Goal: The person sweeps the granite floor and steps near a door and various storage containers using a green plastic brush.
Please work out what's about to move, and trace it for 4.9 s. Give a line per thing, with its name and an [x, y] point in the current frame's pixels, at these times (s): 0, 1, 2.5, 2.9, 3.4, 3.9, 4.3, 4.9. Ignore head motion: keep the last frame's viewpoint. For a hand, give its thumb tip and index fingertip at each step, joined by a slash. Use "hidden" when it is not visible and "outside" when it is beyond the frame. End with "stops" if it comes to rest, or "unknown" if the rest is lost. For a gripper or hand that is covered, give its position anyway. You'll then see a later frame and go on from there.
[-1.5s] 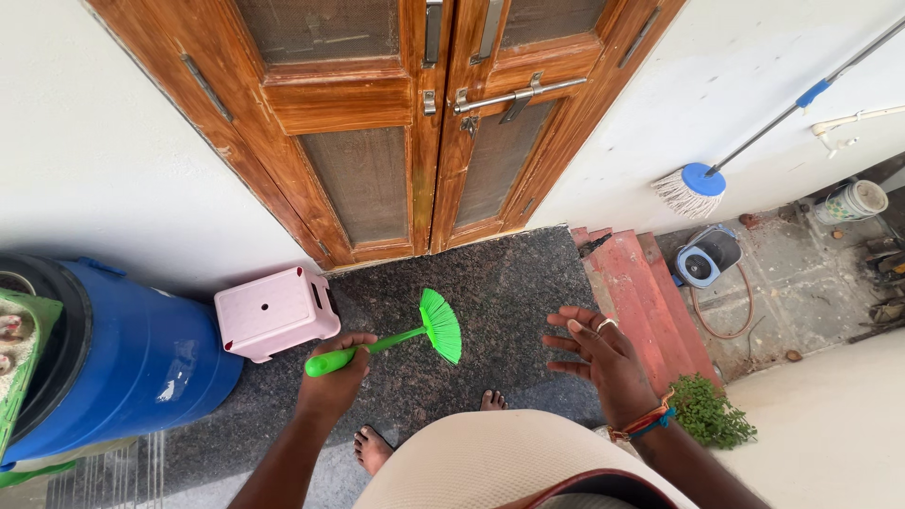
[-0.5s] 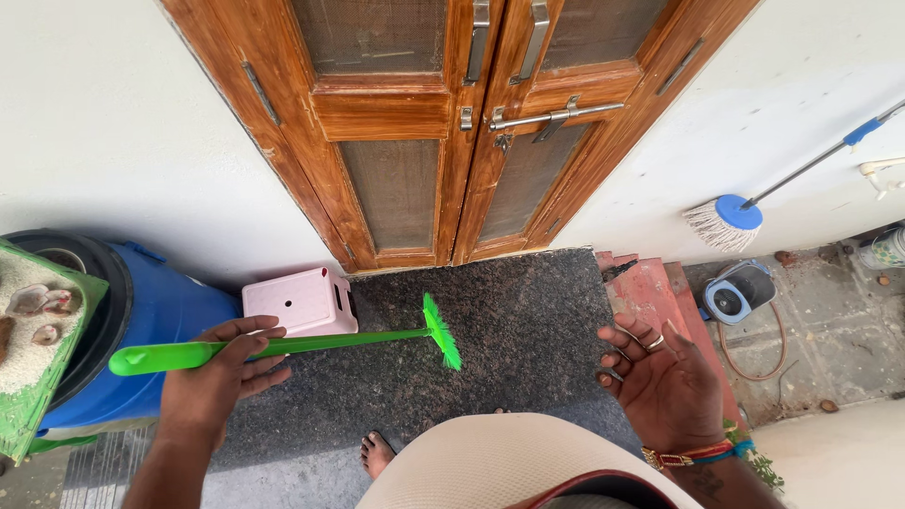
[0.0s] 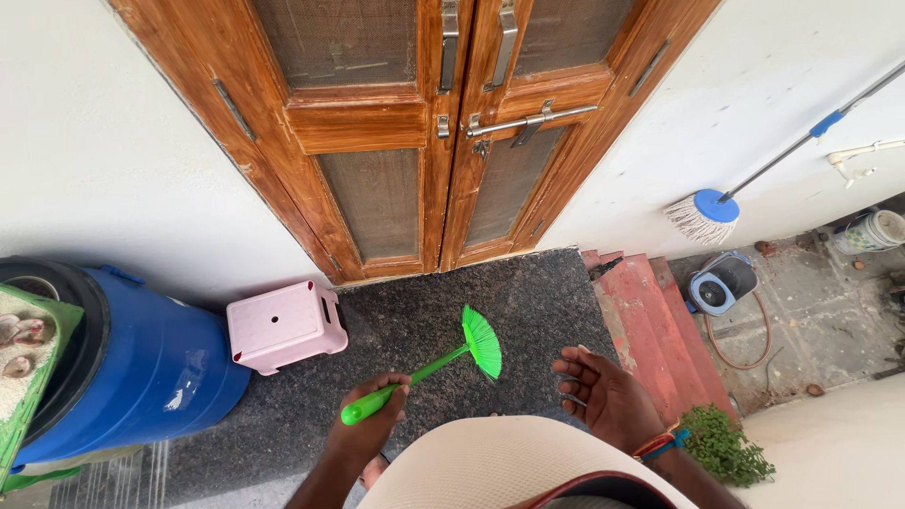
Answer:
green plastic brush: [431, 369] [243, 417] [183, 484] [129, 506] [230, 454] outside outside [132, 483]
left hand: [399, 387]/[404, 381] [216, 408]/[214, 407] [141, 501]/[141, 488] [91, 508]/[89, 508] [170, 484]/[185, 463] outside outside [92, 501]/[105, 486]
right hand: [593, 351]/[571, 355] [574, 333]/[552, 337] [505, 328]/[486, 336] [483, 328]/[464, 339] [469, 332]/[452, 344] [459, 328]/[441, 341] [434, 325]/[418, 337] [455, 322]/[438, 335]

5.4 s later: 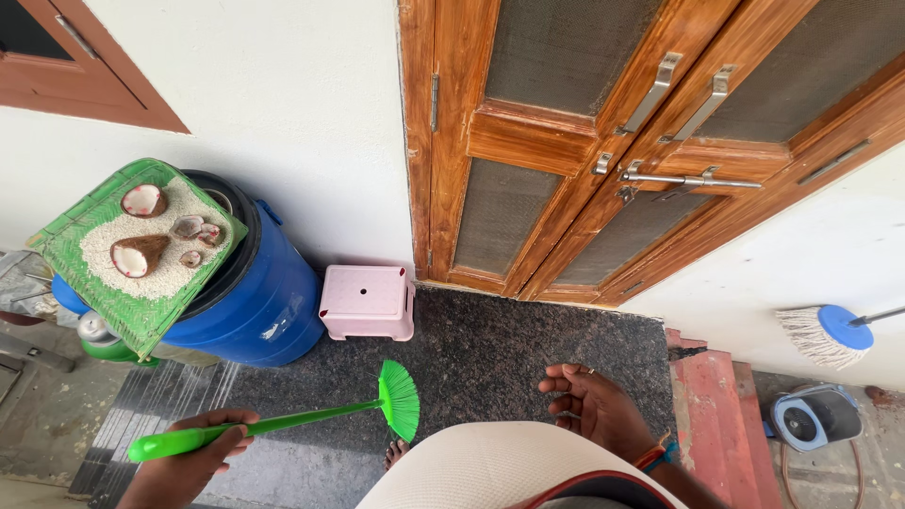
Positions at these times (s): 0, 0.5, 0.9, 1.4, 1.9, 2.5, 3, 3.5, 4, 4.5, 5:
green plastic brush: [290, 420] [166, 432] [171, 409] [398, 380] [389, 399] [293, 389] [474, 391] [490, 409] [346, 398] [476, 387] [484, 396]
left hand: [242, 426]/[249, 421] [184, 432]/[180, 417] [198, 405]/[184, 406] [359, 375]/[369, 372] [371, 383]/[373, 372] [405, 378]/[408, 364] [481, 360]/[496, 364] [470, 411]/[479, 410] [433, 417]/[440, 406] [503, 340]/[492, 352] [466, 393]/[463, 398]
right hand: [577, 369]/[552, 374] [559, 375]/[536, 378] [568, 386]/[542, 387] [583, 389]/[558, 388] [602, 400]/[576, 400] [612, 399]/[586, 400] [633, 412]/[610, 413] [646, 414]/[623, 413] [643, 410]/[619, 412] [633, 409]/[610, 412] [629, 410]/[609, 412]

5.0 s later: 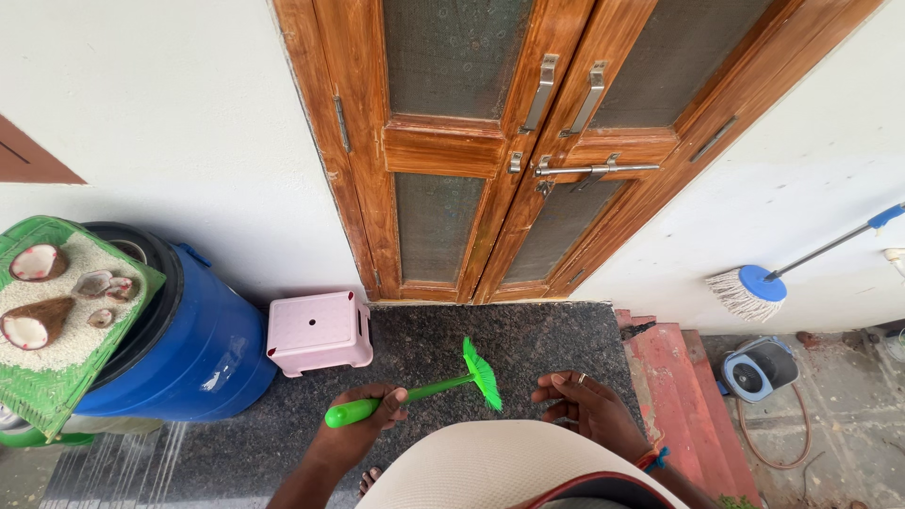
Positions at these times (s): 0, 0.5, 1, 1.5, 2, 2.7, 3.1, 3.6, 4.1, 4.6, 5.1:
green plastic brush: [424, 392] [337, 415] [370, 375] [420, 366] [354, 403] [281, 386] [323, 386] [284, 399] [203, 410] [297, 404] [327, 447]
left hand: [404, 392]/[405, 398] [349, 410]/[344, 409] [390, 373]/[373, 384] [396, 342]/[399, 364] [339, 384]/[339, 402] [305, 371]/[294, 378] [307, 353]/[316, 367] [256, 409]/[269, 401] [221, 399]/[226, 387] [276, 388]/[285, 377] [286, 464]/[292, 450]
right hand: [561, 377]/[545, 383] [555, 376]/[540, 384] [553, 373]/[538, 381] [555, 369]/[539, 377] [542, 364]/[528, 372] [529, 376]/[516, 384] [508, 376]/[494, 384] [473, 358]/[460, 363] [466, 346]/[456, 354] [515, 343]/[502, 352] [484, 338]/[472, 348]

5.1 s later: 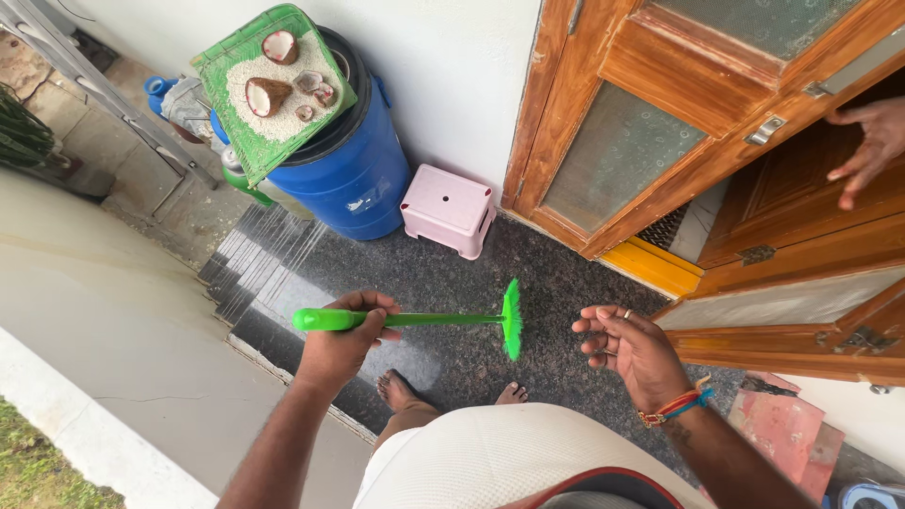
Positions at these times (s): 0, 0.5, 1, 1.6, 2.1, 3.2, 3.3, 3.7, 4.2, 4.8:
green plastic brush: [417, 320] [295, 298] [102, 293] [194, 272] [183, 262] [141, 235] [165, 241] [150, 234] [33, 201] [112, 208]
left hand: [381, 312]/[389, 304] [284, 318]/[290, 308] [128, 280]/[144, 274] [155, 260]/[172, 253] [151, 267]/[172, 263] [100, 218]/[126, 211] [117, 226]/[138, 221] [119, 236]/[137, 232] [28, 194]/[53, 193] [100, 184]/[121, 183]
right hand: [608, 317]/[588, 318] [537, 300]/[523, 304] [418, 262]/[410, 270] [385, 249]/[379, 258] [389, 198]/[383, 209] [337, 227]/[332, 235] [334, 235]/[330, 241] [315, 232]/[316, 237] [299, 232]/[296, 238] [298, 215]/[290, 222]

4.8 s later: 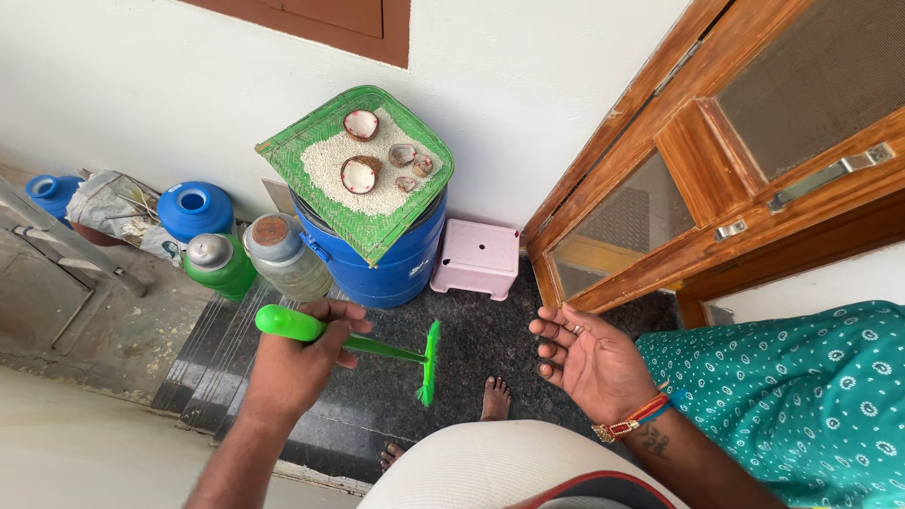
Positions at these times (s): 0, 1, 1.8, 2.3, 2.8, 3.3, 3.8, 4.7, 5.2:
green plastic brush: [361, 345] [266, 358] [351, 336] [279, 352] [249, 363] [356, 378] [311, 376] [316, 384] [263, 396]
left hand: [346, 322]/[359, 315] [311, 374]/[313, 364] [304, 320]/[315, 314] [244, 358]/[255, 354] [216, 344]/[240, 364] [313, 366]/[331, 362] [293, 381]/[301, 368] [276, 370]/[291, 362] [226, 394]/[237, 387]
right hand: [574, 309]/[545, 316] [559, 332]/[532, 339] [566, 342]/[541, 348] [556, 342]/[530, 349] [544, 346]/[520, 353] [551, 360]/[526, 367] [539, 357]/[516, 364] [527, 359]/[505, 365] [523, 362]/[500, 369]

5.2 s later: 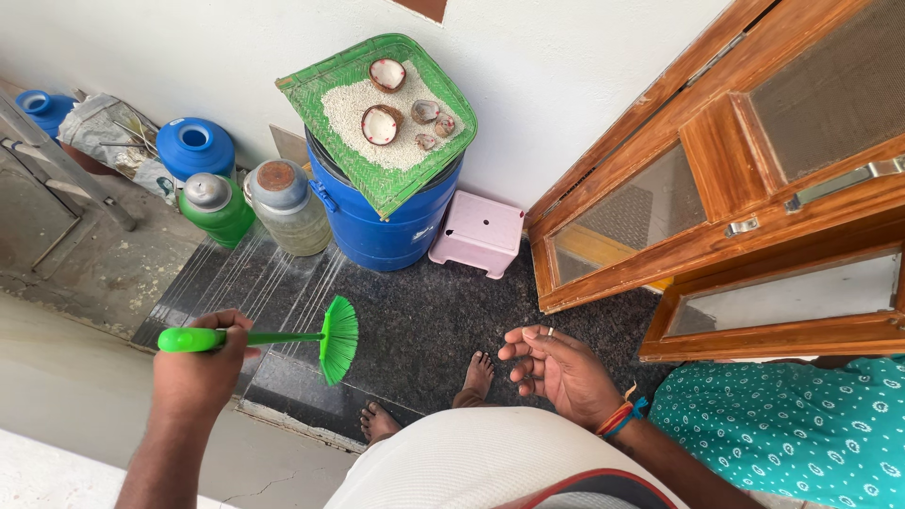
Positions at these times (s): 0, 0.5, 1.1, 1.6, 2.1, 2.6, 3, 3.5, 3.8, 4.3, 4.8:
green plastic brush: [271, 338] [216, 333] [269, 336] [226, 346] [171, 348] [185, 378] [173, 381] [173, 355] [226, 324] [349, 299] [322, 323]
left hand: [236, 330]/[246, 326] [229, 325]/[232, 320] [251, 295]/[255, 296] [189, 323]/[194, 322] [150, 316]/[150, 330] [114, 328]/[126, 341] [125, 343]/[118, 348] [163, 319]/[156, 320] [239, 321]/[243, 295] [324, 304]/[338, 292] [286, 326]/[296, 322]
right hand: [536, 335]/[511, 340] [524, 337]/[503, 343] [522, 338]/[503, 344] [522, 340]/[502, 346] [518, 338]/[499, 344] [517, 335]/[498, 342] [517, 335]/[499, 342] [519, 333]/[500, 341] [522, 332]/[504, 338] [533, 334]/[515, 338] [537, 339]/[519, 342]

